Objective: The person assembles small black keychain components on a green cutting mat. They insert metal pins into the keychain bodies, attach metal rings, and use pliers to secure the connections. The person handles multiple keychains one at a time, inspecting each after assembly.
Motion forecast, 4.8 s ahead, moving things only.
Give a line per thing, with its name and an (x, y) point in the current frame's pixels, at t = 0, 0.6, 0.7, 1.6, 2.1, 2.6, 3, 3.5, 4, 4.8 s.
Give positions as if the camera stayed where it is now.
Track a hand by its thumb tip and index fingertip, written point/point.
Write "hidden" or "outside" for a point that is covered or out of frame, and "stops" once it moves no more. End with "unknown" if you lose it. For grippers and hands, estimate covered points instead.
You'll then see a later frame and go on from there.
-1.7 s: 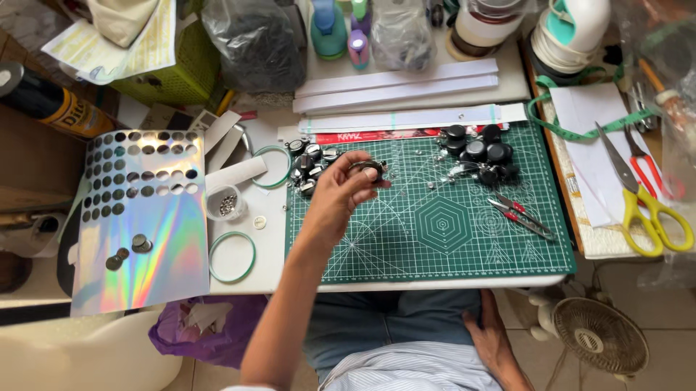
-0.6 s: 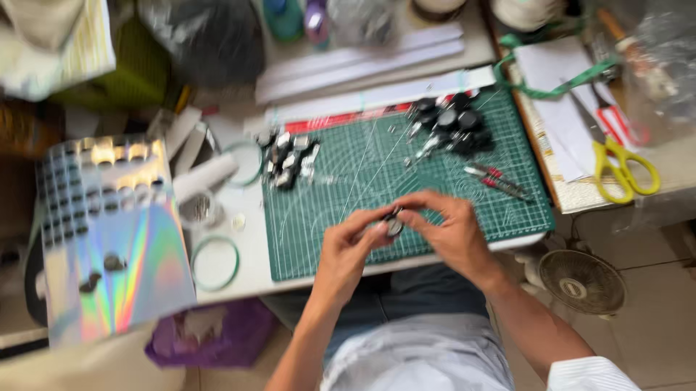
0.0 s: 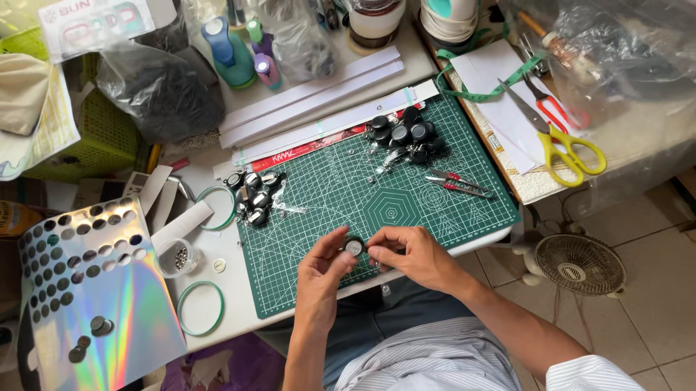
black round badge reel keychain: (353, 247) (337, 239) (341, 231) (365, 224) (374, 230) stops
red and black thread snips: (459, 185) (459, 185) (445, 181) (371, 217) (373, 240) (377, 243) stops
round white logo sticker: (353, 248) (336, 240) (340, 232) (365, 224) (375, 231) (377, 233) stops
left hand: (350, 253)/(346, 230) (338, 244)/(329, 221) (341, 236)/(333, 216) (370, 236)/(357, 212) (371, 241)/(374, 213) (370, 245)/(377, 215) (370, 245)/(376, 215) (369, 245)/(375, 215) (370, 246)/(376, 217) (371, 244)/(373, 222)
right hand: (371, 254)/(367, 253) (437, 197)/(437, 182) (459, 192)/(463, 168) (404, 216)/(393, 204) (398, 244)/(389, 212) (399, 246)/(390, 221) stops

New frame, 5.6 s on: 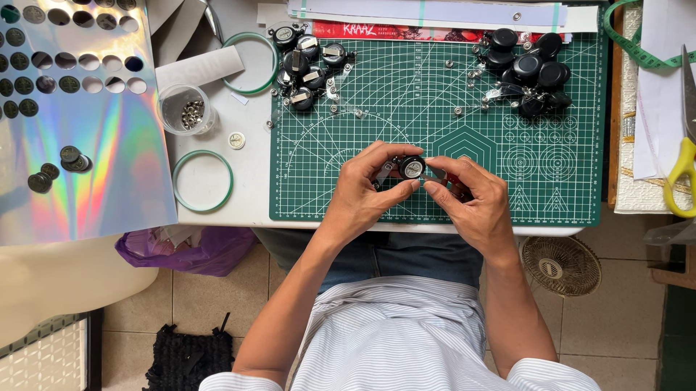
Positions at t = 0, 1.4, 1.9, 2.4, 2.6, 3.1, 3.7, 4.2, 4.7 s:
left hand: (420, 185)/(422, 154) (411, 189)/(422, 158) (409, 191)/(420, 160) (408, 189)/(421, 161) (408, 188)/(421, 158) (406, 189)/(421, 160) (406, 190)/(417, 149) (409, 187)/(417, 158) (410, 189)/(418, 135)

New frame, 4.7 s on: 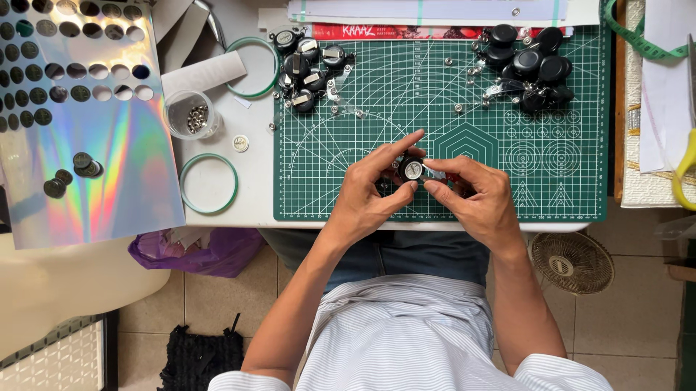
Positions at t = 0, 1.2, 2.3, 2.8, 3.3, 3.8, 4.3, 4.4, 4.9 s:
black round badge reel keychain: (411, 168) (412, 171) (408, 174) (409, 175) (410, 173) (409, 173) (396, 172) stops
red and black thread snips: (455, 181) (455, 185) (452, 188) (452, 187) (451, 187) (450, 184) (439, 183) (439, 183) (464, 186)
round white logo sticker: (413, 171) (414, 173) (409, 176) (410, 176) (410, 174) (409, 173) (396, 173) stops
left hand: (414, 188)/(421, 134) (413, 190)/(418, 137) (403, 189)/(420, 140) (405, 187)/(422, 140) (405, 183)/(418, 137) (408, 184)/(419, 141) (396, 182)/(406, 140) (396, 177)/(405, 136) (401, 177)/(410, 137)
right hand: (426, 187)/(428, 163) (424, 190)/(424, 160) (418, 191)/(420, 168) (419, 192)/(422, 171) (418, 191)/(421, 169) (418, 192)/(420, 171) (409, 191)/(409, 166) (409, 186)/(408, 159) (432, 193)/(432, 163)

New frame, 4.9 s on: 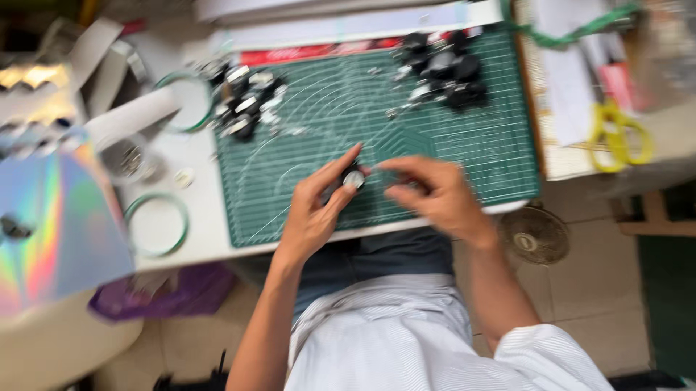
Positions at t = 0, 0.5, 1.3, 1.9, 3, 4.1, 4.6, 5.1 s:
red and black thread snips: (413, 186) (502, 142) stops
left hand: (357, 186)/(359, 146) (357, 175)/(360, 137) (367, 184)/(368, 142) (366, 195)/(366, 146) stops
right hand: (390, 196)/(384, 168) (497, 136)/(500, 124) (375, 187)/(375, 177) (375, 187)/(376, 179) (371, 185)/(371, 181) stops

